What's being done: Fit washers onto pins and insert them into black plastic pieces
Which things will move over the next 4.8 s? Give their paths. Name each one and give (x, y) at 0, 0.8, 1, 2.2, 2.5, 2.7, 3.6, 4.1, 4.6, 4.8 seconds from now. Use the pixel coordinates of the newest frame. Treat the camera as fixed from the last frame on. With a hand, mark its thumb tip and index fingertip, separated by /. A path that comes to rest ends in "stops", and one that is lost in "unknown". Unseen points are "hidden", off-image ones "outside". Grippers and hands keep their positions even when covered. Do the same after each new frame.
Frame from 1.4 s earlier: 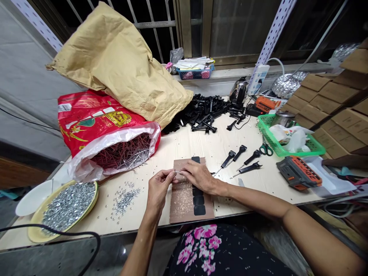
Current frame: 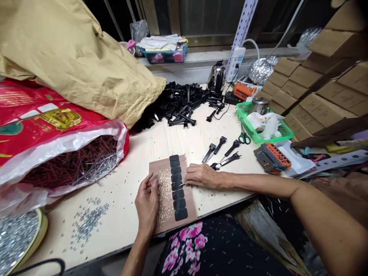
bunch of black plastic pieces: hidden (177, 119) (175, 118) (156, 138) (162, 136) (161, 136) (156, 134) (120, 153) (60, 239) (62, 239)
right hand: (187, 182)/(188, 182) (192, 125)/(191, 122) (185, 122)/(182, 119) (174, 123)/(174, 119) (176, 123)/(178, 122) (184, 118)/(186, 109) (185, 120)/(184, 118) (140, 150)/(134, 147) (105, 175)/(99, 176) (122, 175)/(112, 174)

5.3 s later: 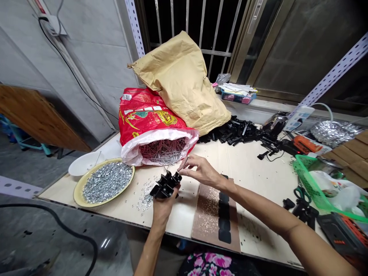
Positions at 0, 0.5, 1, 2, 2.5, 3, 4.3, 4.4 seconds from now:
bunch of black plastic pieces: (166, 186) (157, 190) (156, 183) (160, 184) (157, 187) (158, 191) (143, 186) (143, 183)
small bunch of metal pins: (183, 165) (176, 152) (172, 150) (162, 162) (156, 164) hidden hidden hidden
left hand: (180, 187)/(174, 181) (173, 188)/(167, 183) (170, 183)/(165, 179) (169, 185)/(164, 181) (165, 185)/(161, 181) (162, 191)/(160, 187) (152, 188)/(146, 183) (153, 186)/(147, 181)
right hand: (180, 172)/(180, 173) (175, 153)/(173, 153) (171, 148)/(169, 145) (159, 166)/(158, 166) (156, 171)/(157, 173) (167, 150)/(167, 152) (172, 157)/(169, 159) (168, 157)/(168, 157)

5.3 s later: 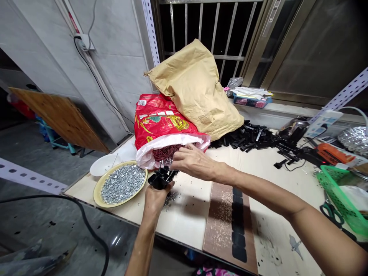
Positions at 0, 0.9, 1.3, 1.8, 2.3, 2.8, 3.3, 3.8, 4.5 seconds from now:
bunch of black plastic pieces: (162, 178) (171, 175) (175, 173) (178, 165) (197, 153) (203, 156) (200, 158) (197, 157) (192, 159)
small bunch of metal pins: (170, 163) (174, 157) (178, 159) hidden hidden hidden hidden hidden hidden
right hand: (175, 169)/(174, 170) (179, 152)/(180, 145) (180, 158)/(180, 155) (198, 159)/(194, 152) (206, 160)/(201, 155) (212, 156)/(206, 157) (208, 161)/(208, 153) (201, 162)/(202, 150) (204, 178)/(199, 155)

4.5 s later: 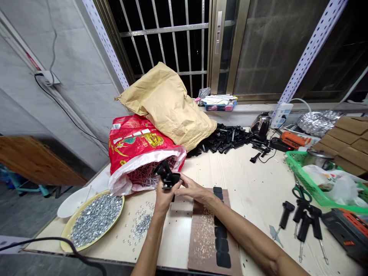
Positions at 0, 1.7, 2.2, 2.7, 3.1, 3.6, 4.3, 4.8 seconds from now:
bunch of black plastic pieces: (167, 176) (215, 171) (214, 174) stops
black plastic piece with metal pin: hidden hidden hidden (205, 192) (202, 205) (199, 211) (210, 208) (236, 206)
left hand: (180, 181)/(171, 171) (213, 177)/(213, 159) (223, 197)/(231, 181) (155, 237)/(156, 230) (150, 236)/(152, 237) (178, 213)/(176, 211) (191, 208)/(189, 205) (195, 208)/(193, 206)
right hand: (175, 193)/(171, 171) (238, 159)/(236, 158) unknown

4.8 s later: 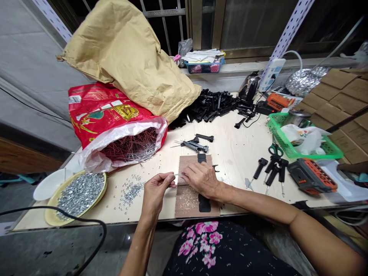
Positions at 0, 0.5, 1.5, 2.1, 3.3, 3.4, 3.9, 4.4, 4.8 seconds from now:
black plastic piece with metal pin: (214, 169) (213, 173) (222, 171) (235, 158) (238, 176) (249, 167) hidden hidden hidden
left hand: (174, 176)/(173, 175) (176, 175)/(175, 175) (187, 171)/(185, 172) (191, 171)/(186, 165) (186, 171)/(183, 166) (186, 171)/(183, 166) (175, 186)/(177, 179) (130, 209)/(133, 204) (139, 200)/(143, 200)
right hand: (183, 175)/(187, 175) (184, 174)/(186, 176) (194, 171)/(193, 170) (211, 164)/(210, 167) (213, 184)/(214, 186) (221, 175)/(221, 176) (190, 148)/(194, 145) (191, 147)/(187, 140) (189, 150)/(188, 148)

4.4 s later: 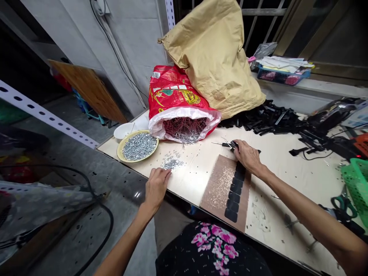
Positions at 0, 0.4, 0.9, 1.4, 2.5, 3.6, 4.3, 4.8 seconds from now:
black plastic piece with metal pin: hidden (236, 148) (214, 171) (216, 168) (250, 178) (266, 190) (284, 184) (280, 194)
left hand: (170, 174)/(172, 171) (177, 171)/(178, 172) (193, 164)/(190, 164) (202, 163)/(198, 161) (210, 167)/(208, 165) (228, 172)/(224, 170) (229, 171)/(221, 161) (228, 171)/(219, 160)
right hand: (236, 148)/(235, 141) (235, 150)/(232, 148) (209, 170)/(204, 166) (214, 168)/(210, 166) (217, 170)/(219, 172) (233, 176)/(233, 174) (251, 175)/(250, 178) (249, 189)/(247, 195)

